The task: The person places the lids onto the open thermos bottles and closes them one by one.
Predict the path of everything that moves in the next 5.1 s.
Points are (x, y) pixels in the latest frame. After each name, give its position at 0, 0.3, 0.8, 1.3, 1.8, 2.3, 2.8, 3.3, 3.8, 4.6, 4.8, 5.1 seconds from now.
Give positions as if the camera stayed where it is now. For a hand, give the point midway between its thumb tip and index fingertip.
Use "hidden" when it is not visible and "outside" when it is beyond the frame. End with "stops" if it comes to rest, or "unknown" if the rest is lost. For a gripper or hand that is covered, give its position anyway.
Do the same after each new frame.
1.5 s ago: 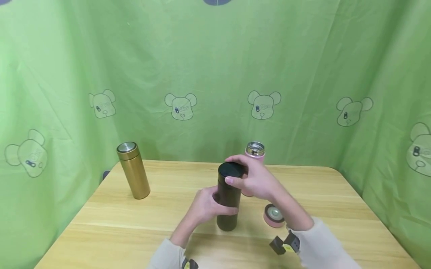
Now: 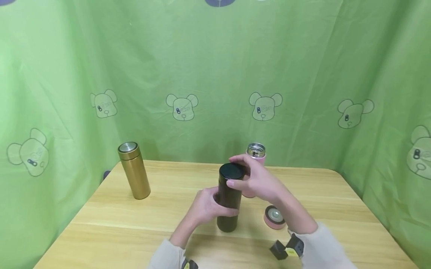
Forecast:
black thermos bottle: (228, 205) (229, 205) (228, 205) (228, 205) (229, 205) (229, 205) (229, 204) (228, 203) (210, 188) (169, 171) stops
black thermos lid: (231, 174) (231, 174) (231, 175) (231, 175) (231, 174) (231, 175) (231, 175) (230, 174) (207, 159) (165, 145) stops
left hand: (245, 203) (245, 204) (246, 204) (246, 204) (245, 203) (245, 202) (245, 201) (244, 199) (225, 185) (184, 169) stops
right hand: (239, 170) (239, 171) (238, 172) (238, 172) (238, 171) (249, 169) (263, 170) (264, 174) (270, 176) (270, 179) (272, 179) (273, 181)

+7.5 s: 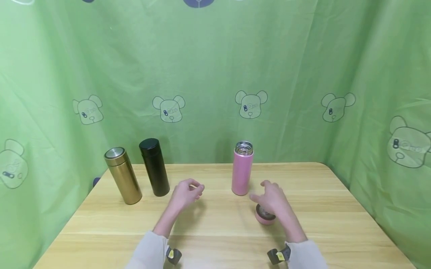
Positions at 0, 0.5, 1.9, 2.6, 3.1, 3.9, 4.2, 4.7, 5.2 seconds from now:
pink thermos bottle: (242, 169) (242, 169) (242, 169) (242, 169) (242, 169) (233, 174) (229, 180) (221, 191) (222, 192)
pink thermos lid: (265, 214) (265, 214) (265, 199) (265, 199) (263, 199) (262, 197) (260, 197) stops
left hand: (213, 186) (215, 188) (225, 175) (244, 157) (255, 158) (249, 168) (244, 173) (236, 184) (236, 184)
right hand: (266, 189) (267, 205) (273, 200) (273, 200) (272, 199) (270, 199) (269, 199) stops

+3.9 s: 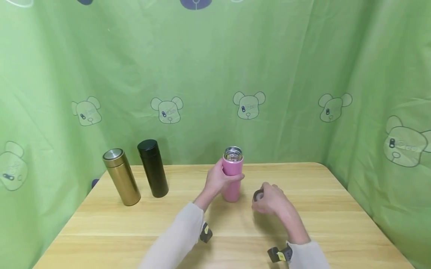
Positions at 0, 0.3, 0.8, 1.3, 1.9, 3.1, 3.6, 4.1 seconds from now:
pink thermos bottle: (232, 175) (227, 180) (220, 192) (221, 192) (223, 195) stops
pink thermos lid: (260, 197) (259, 197) (257, 198) (257, 197) (257, 196) (259, 187) (261, 186) (260, 181)
left hand: (248, 168) (242, 173) (234, 184) (234, 185) (237, 188) (235, 192) stops
right hand: (269, 199) (267, 200) (265, 200) (264, 199) (265, 197) (263, 187) (266, 179) (267, 176)

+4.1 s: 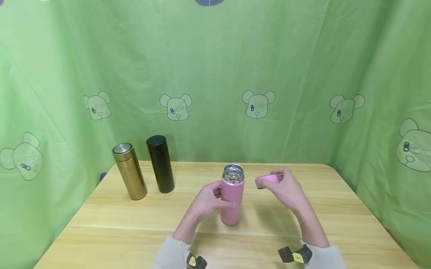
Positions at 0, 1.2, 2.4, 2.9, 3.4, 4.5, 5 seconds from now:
pink thermos lid: (268, 181) (266, 176) (246, 166) (238, 168) (238, 168) (238, 171) (238, 172)
right hand: (275, 176) (273, 169) (254, 162) (245, 164) (246, 165) (245, 169) (246, 170)

